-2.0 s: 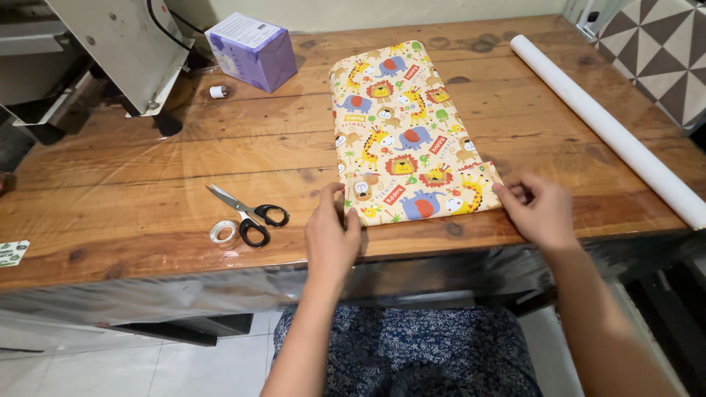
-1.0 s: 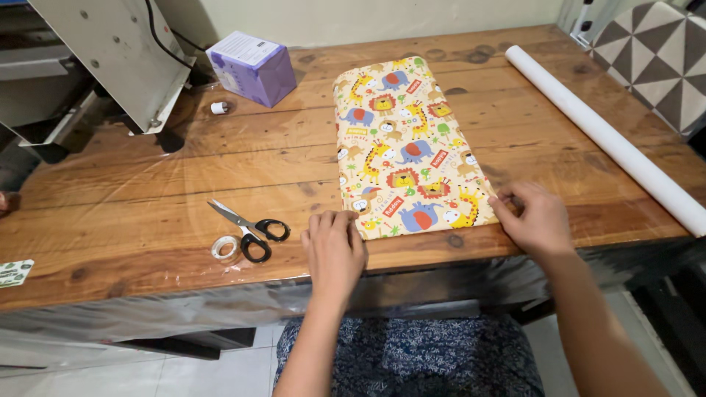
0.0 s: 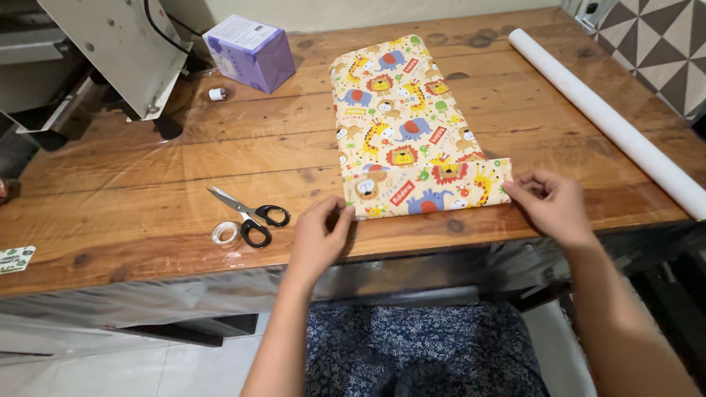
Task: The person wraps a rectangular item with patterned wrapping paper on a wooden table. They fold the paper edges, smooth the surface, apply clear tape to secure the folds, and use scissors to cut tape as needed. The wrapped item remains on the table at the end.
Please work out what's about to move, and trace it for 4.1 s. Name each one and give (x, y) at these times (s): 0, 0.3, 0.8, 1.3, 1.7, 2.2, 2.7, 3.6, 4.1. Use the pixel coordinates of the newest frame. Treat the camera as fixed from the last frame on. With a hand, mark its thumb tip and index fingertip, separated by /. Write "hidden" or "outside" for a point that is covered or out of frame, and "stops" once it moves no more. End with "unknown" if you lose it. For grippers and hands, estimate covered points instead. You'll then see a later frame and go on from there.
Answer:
left hand: (350, 210)/(342, 214) (350, 207)/(346, 212) (352, 209)/(343, 205) (351, 214)/(349, 197) (350, 215)/(349, 196) (360, 218)/(345, 198) (377, 211)/(374, 184) (400, 217)/(395, 195) (403, 221)/(392, 189)
right hand: (508, 186)/(513, 186) (496, 184)/(505, 185) (493, 177)/(505, 183) (484, 174)/(492, 179) (478, 181)/(476, 173) (469, 195)/(484, 179) (468, 198)/(486, 180) (406, 235)/(408, 201) (402, 240)/(403, 205)

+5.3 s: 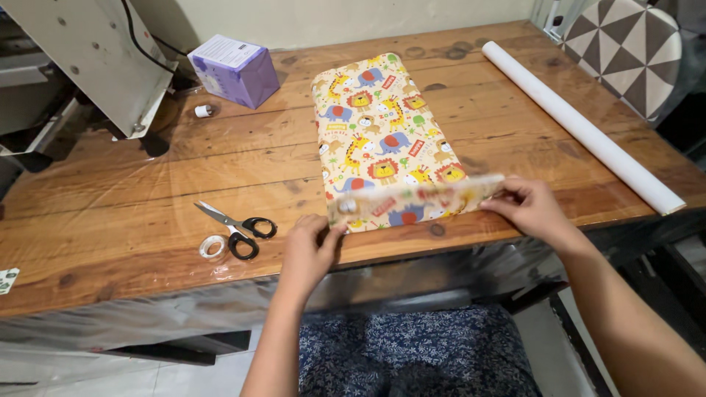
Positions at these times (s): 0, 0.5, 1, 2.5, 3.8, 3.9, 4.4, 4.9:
left hand: (344, 228)/(329, 234) (336, 226)/(329, 231) (337, 231)/(334, 208) (418, 251)/(395, 204) (406, 252)/(381, 215) (389, 252)/(356, 215) (347, 237)/(333, 233) (339, 212)/(333, 195)
right hand: (484, 205)/(489, 201) (473, 195)/(481, 193) (476, 195)/(473, 188) (473, 228)/(466, 204) (430, 236)/(426, 207) (451, 224)/(450, 197) (490, 210)/(486, 193) (486, 189)/(485, 179)

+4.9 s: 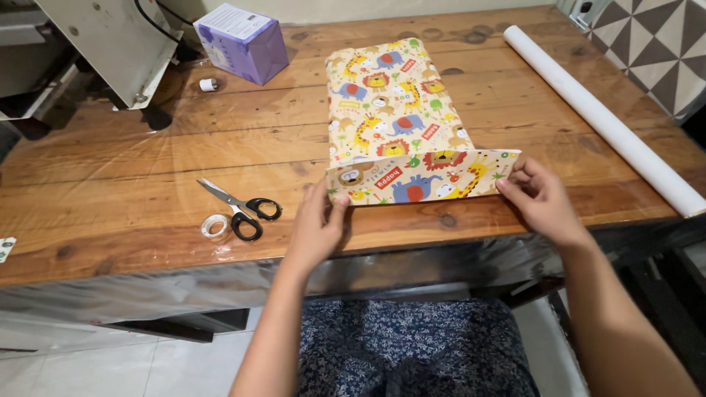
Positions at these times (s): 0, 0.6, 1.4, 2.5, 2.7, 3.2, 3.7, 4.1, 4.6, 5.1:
animal-print wrapping paper: (399, 126) (403, 133) (390, 147) (389, 136) (388, 134) (392, 134) (391, 135) (392, 135) (400, 137) (401, 136)
left hand: (345, 198)/(339, 180) (349, 200)/(338, 197) (419, 209)/(431, 218) (352, 198)/(337, 187) (419, 222)/(425, 185) (446, 243)/(429, 200) (378, 219)/(367, 209) (367, 216)/(360, 208) (369, 214)/(357, 204) (367, 214)/(354, 202)
right hand: (498, 183)/(498, 172) (481, 189)/(484, 179) (493, 215)/(488, 207) (470, 186)/(491, 183) (469, 187)/(487, 180) (474, 187)/(494, 184) (478, 186)/(496, 171) (491, 188)/(491, 178) (498, 197)/(491, 189) (409, 247)/(416, 208)

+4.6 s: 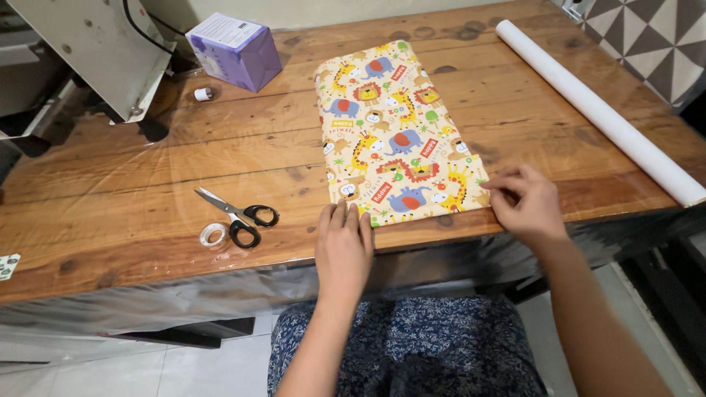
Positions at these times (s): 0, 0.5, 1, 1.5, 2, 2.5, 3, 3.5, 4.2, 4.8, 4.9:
animal-print wrapping paper: (393, 136) (393, 134) (393, 135) (394, 136) (380, 140) (376, 135) (378, 140) (375, 138) (375, 139) (386, 142) (385, 141)
left hand: (365, 215)/(352, 205) (363, 215)/(349, 204) (413, 243)/(395, 207) (389, 245)/(362, 208) (397, 245)/(378, 206) (398, 247)/(368, 213) (345, 230)/(320, 212) (339, 228)/(318, 213) (328, 230)/(323, 218) (333, 241)/(336, 226) (334, 238)/(336, 225)
right hand: (495, 192)/(488, 183) (407, 246)/(412, 207) (419, 239)/(412, 206) (475, 227)/(471, 196) (451, 221)/(459, 188) (482, 209)/(468, 195) (436, 205)/(449, 198) (353, 201)/(331, 161) (388, 191)/(364, 197) (387, 187)/(373, 192) (388, 188)/(372, 192)

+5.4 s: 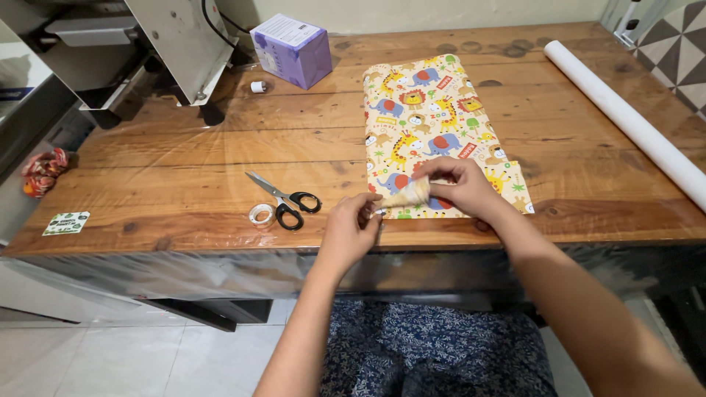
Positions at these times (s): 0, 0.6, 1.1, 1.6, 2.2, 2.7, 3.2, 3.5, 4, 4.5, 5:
animal-print wrapping paper: (436, 138) (447, 137) (443, 138) (444, 140) (445, 138) (445, 132) (448, 137) (448, 134) stops
left hand: (378, 215)/(379, 198) (392, 216)/(380, 207) (384, 220)/(386, 208) (379, 230)/(383, 214) (415, 233)/(409, 206) (422, 237)/(419, 204) (423, 226)/(419, 220) (465, 205)/(472, 191) (474, 205)/(490, 184) (497, 194)/(476, 183) (489, 201)/(475, 177)
right hand: (427, 189)/(417, 180) (411, 182)/(407, 171) (437, 192)/(422, 193) (437, 195)/(421, 196) (436, 190)/(421, 188) (424, 204)/(409, 192) (477, 185)/(480, 159) (519, 203)/(541, 191) (528, 203)/(532, 185) (534, 211)/(520, 200) (535, 213)/(527, 201)

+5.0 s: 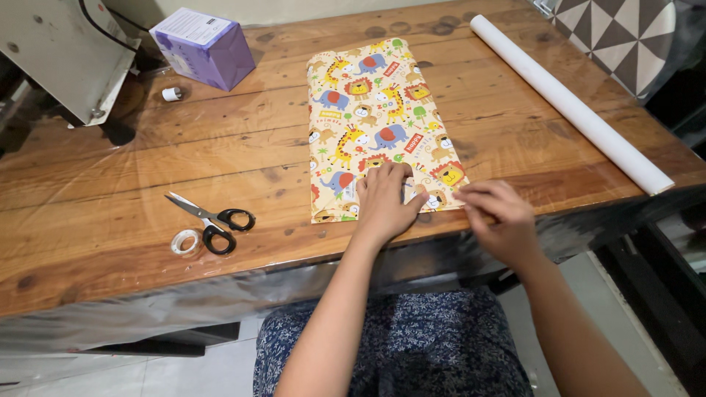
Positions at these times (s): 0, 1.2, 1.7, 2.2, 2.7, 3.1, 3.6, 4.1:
animal-print wrapping paper: (378, 131) (380, 131) (381, 129) (381, 130) (377, 135) (378, 138) (358, 124) (370, 140)
left hand: (426, 198)/(410, 175) (423, 200)/(429, 187) (423, 204)/(426, 175) (423, 207)/(413, 171) (357, 212)/(337, 172) (338, 242)/(324, 201) (337, 212)/(346, 188) (371, 232)/(381, 203)
right hand: (471, 206)/(461, 195) (450, 212)/(440, 196) (485, 223)/(475, 203) (481, 218)/(474, 202) (455, 208)/(460, 174) (472, 214)/(460, 181) (462, 172)/(480, 141) (419, 213)/(401, 193)

